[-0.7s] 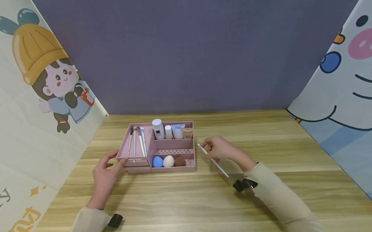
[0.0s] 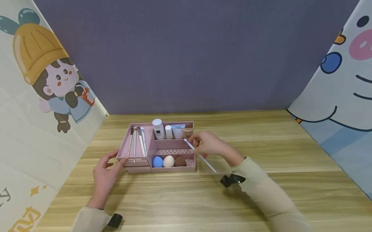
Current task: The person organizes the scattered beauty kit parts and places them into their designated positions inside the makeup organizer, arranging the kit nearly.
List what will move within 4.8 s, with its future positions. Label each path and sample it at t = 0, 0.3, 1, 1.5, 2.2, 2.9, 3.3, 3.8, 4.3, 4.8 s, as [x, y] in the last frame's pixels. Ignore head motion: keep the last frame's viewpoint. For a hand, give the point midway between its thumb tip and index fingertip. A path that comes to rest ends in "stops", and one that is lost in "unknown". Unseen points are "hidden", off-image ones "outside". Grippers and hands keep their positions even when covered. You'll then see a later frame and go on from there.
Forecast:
slim white makeup brush: [201, 156] [193, 153] [176, 150] [166, 147] [155, 141] [148, 134] [142, 133] [142, 137] [142, 141] [143, 142]
right hand: [193, 149] [186, 146] [170, 142] [159, 139] [149, 132] [144, 124] [140, 123] [139, 128] stops

